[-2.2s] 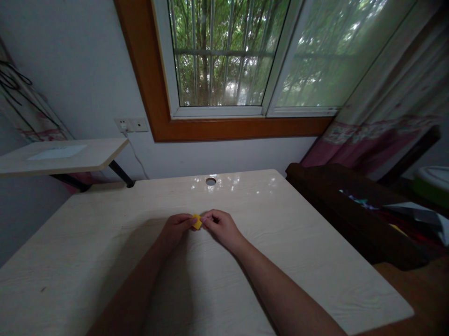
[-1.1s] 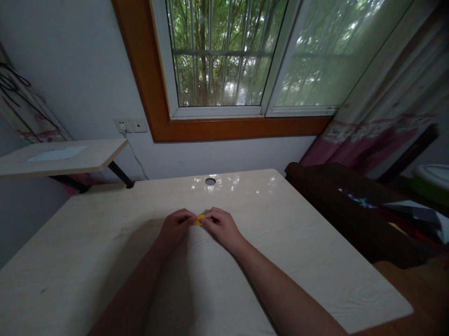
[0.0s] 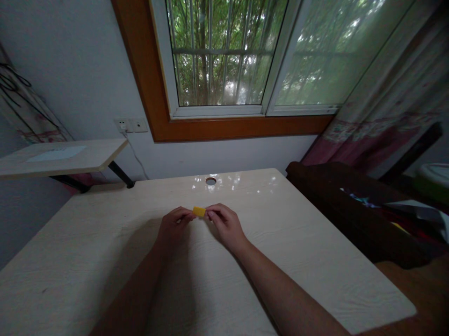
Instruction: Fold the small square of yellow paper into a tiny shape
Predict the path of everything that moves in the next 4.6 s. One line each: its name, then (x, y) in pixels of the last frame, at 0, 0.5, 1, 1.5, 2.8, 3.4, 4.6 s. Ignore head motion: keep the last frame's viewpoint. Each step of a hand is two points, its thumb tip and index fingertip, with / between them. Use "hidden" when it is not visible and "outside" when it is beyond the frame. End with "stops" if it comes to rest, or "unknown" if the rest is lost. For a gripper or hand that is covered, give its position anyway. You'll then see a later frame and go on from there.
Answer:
left hand: (193, 215)/(195, 218) (197, 218)/(197, 224) (195, 218)/(197, 224) (196, 217)/(198, 218) (200, 222)/(200, 226) (196, 215)/(196, 219) (196, 215)/(194, 209)
right hand: (210, 213)/(205, 212) (208, 217)/(204, 208) (207, 218)/(202, 215) (208, 213)/(205, 215) (205, 217)/(206, 210) (208, 216)/(206, 208) (204, 218)/(200, 219)

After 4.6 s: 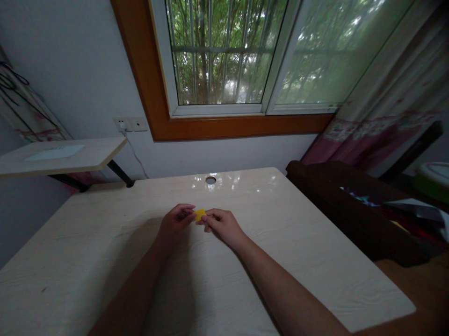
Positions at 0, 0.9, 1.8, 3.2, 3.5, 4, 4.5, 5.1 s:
left hand: (196, 214)/(194, 209) (198, 217)/(199, 219) (198, 218)/(199, 221) (196, 217)/(197, 220) (198, 218)/(199, 220) (199, 220)/(200, 222) (195, 214)/(196, 218) (195, 214)/(197, 218)

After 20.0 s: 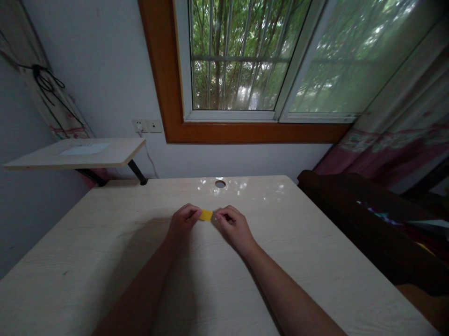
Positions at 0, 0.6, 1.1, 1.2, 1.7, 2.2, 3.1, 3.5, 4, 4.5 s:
left hand: (201, 212)/(202, 215) (203, 213)/(207, 211) (205, 216)/(205, 209) (205, 216)/(205, 208) (207, 219)/(209, 210) (205, 216)/(207, 211) stops

